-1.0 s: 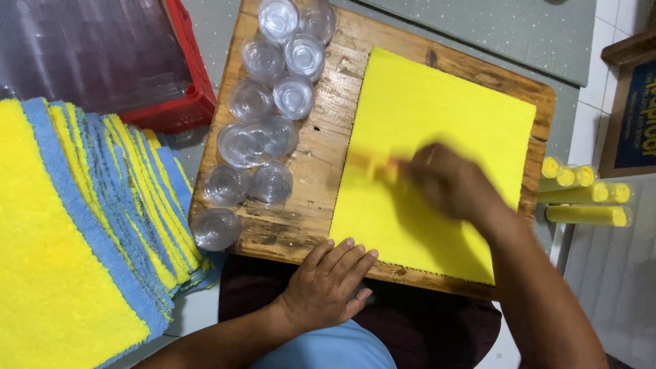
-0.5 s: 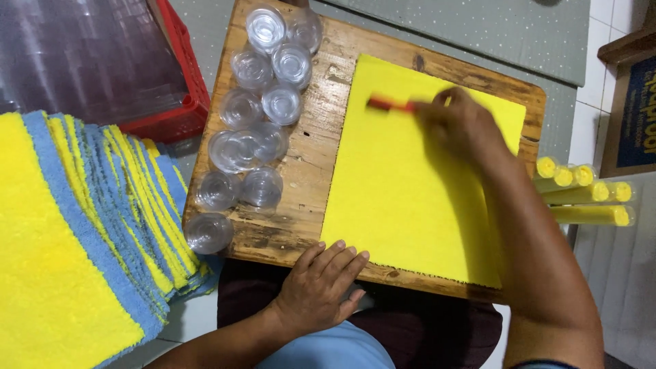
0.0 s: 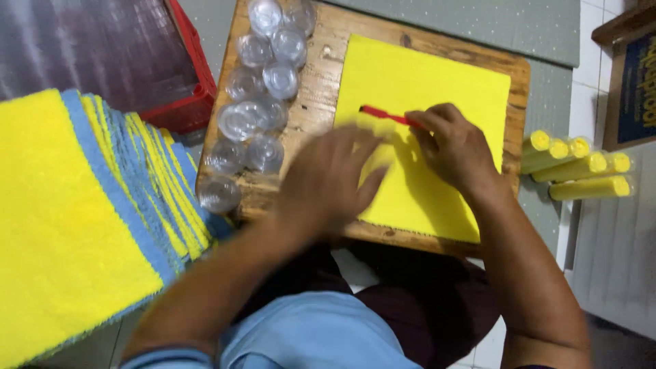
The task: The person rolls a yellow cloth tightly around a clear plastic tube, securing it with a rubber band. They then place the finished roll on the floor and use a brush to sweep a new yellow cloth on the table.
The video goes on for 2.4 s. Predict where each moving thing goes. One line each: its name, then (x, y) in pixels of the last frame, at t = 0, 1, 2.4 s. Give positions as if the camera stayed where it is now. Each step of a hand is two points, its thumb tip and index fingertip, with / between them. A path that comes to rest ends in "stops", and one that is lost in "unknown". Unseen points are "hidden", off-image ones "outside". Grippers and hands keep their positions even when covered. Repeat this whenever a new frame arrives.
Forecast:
small red brush with black bristles: (390, 116) (376, 218) (485, 226)
left hand: (389, 164)/(387, 132) (352, 129)/(362, 106) (338, 213)/(334, 209)
right hand: (416, 127)/(409, 111) (416, 240)/(393, 217) (487, 245)/(485, 233)

